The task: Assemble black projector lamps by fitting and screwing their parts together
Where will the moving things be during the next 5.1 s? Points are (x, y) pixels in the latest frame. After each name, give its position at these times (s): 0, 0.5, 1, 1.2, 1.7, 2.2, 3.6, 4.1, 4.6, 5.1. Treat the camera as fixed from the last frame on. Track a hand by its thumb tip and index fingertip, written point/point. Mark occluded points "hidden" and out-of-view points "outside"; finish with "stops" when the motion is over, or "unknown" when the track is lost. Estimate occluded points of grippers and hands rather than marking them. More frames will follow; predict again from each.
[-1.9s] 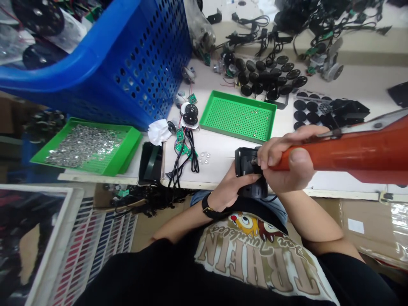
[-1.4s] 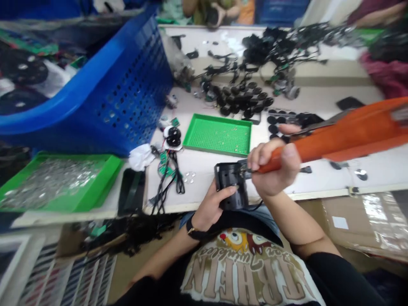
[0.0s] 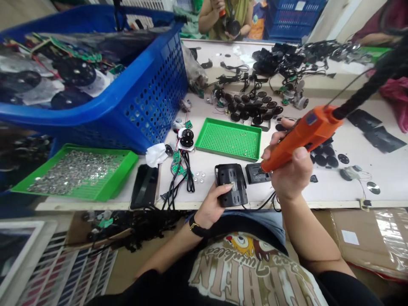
orange electric screwdriver: (300, 140) (308, 148) (307, 155) (309, 158) (310, 171) (309, 173) (295, 188) (305, 185) (309, 191) (318, 173)
left hand: (232, 186)/(232, 174) (233, 183)/(236, 179) (235, 184)/(235, 173) (235, 186)/(236, 175) (243, 190)/(235, 177) (251, 193)/(227, 164) (242, 177)/(239, 172) (228, 178)/(235, 171) (235, 180)/(229, 171) (236, 189)/(229, 177)
right hand: (294, 148)/(283, 131) (302, 161)/(287, 136) (319, 172)/(289, 145) (284, 175)/(284, 145) (317, 165)/(305, 149) (314, 158)/(302, 149) (311, 195)/(299, 171) (326, 185)/(315, 165) (288, 192)/(289, 172) (292, 167)/(295, 157)

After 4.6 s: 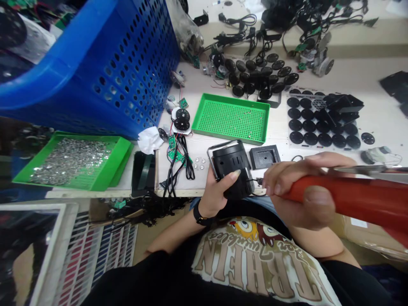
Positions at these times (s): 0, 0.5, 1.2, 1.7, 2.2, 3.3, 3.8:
orange electric screwdriver: (344, 196) (370, 172) (354, 157) (332, 161) (339, 173) (331, 193) (316, 182)
black projector housing with bracket and cord: (231, 170) (234, 176) (246, 168) (252, 175) (247, 170) (243, 169) (240, 169)
left hand: (236, 169)/(230, 157) (238, 178)/(230, 164) (249, 169)/(249, 151) (265, 180)/(260, 175) (258, 177)/(258, 175) (243, 163)/(239, 167) (247, 163)/(242, 169)
right hand: (309, 194)/(313, 165) (321, 159)/(328, 144) (378, 148)/(347, 144) (324, 154)/(310, 141) (374, 164)/(360, 135) (374, 204)/(354, 161) (301, 186)/(295, 177)

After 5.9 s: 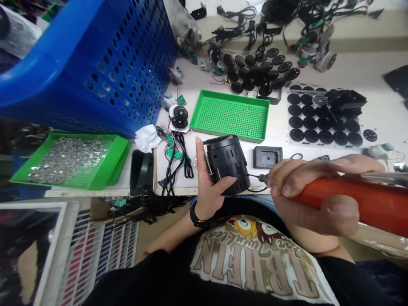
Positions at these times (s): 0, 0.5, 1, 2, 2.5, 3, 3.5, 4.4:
orange electric screwdriver: (351, 198) (346, 183) (345, 192) (357, 160) (337, 149) (359, 62) (358, 19) (384, 51)
black projector housing with bracket and cord: (228, 164) (228, 165) (226, 165) (231, 172) (233, 170) (231, 172) (242, 175) (227, 174)
left hand: (232, 173)/(195, 139) (227, 169)/(199, 139) (238, 170)/(193, 135) (240, 178)/(223, 152) (244, 175)/(228, 153) (228, 174)/(222, 146) (239, 175)/(239, 149) (212, 171)/(236, 155)
right hand: (337, 205)/(328, 165) (382, 188)/(375, 154) (302, 189)/(310, 172) (310, 151)/(299, 140) (287, 144)/(289, 143) (306, 95)/(322, 80) (261, 157)/(257, 144) (310, 86)/(344, 60)

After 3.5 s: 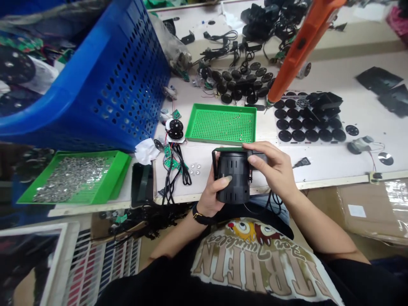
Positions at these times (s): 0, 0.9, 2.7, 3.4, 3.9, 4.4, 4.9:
orange electric screwdriver: (301, 47) (329, 65) (306, 163) (288, 196) (291, 185) (307, 91) (307, 91)
black projector housing with bracket and cord: (233, 176) (220, 177) (234, 176) (242, 173) (242, 171) (245, 182) (253, 184)
left hand: (230, 177)/(231, 153) (206, 175)/(229, 159) (246, 193)/(228, 158) (245, 190)/(234, 156) (239, 189)/(236, 159) (251, 200)/(247, 170) (260, 199)/(254, 169)
right hand: (248, 158)/(244, 147) (281, 95)/(306, 73) (300, 144)/(286, 150) (252, 184)/(254, 206) (238, 172)/(237, 174) (259, 161)/(255, 144) (284, 181)/(280, 174)

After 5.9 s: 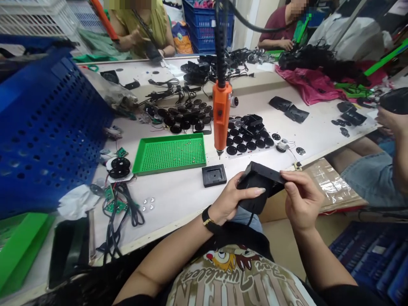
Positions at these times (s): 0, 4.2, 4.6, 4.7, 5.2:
left hand: (266, 191)/(262, 176) (179, 282)/(207, 296) (190, 261)/(208, 265) (208, 211)/(213, 209) (191, 186)/(192, 183)
right hand: (285, 179)/(283, 174) (283, 142)/(292, 130) (243, 142)/(245, 132) (236, 148)/(237, 138) (212, 190)/(209, 161)

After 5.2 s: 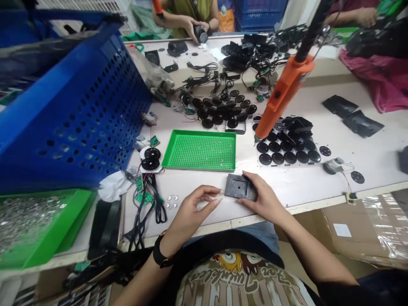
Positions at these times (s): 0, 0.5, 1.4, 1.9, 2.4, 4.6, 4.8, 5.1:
orange electric screwdriver: (282, 96) (282, 96) (282, 96) (282, 96) (282, 96) hidden (303, 172) (307, 164)
motor assembly with black disc and wired board: (333, 166) (333, 166) (288, 201) (237, 193) stops
left hand: (219, 199)/(219, 192) (211, 199)/(211, 193) (229, 230)/(231, 214) (240, 202)/(237, 181) (239, 202)/(236, 183) (244, 197)/(237, 182) stops
right hand: (238, 203)/(241, 171) (281, 167)/(282, 156) (297, 191)/(279, 187) (249, 185)/(232, 186) (245, 188)/(240, 177) unknown

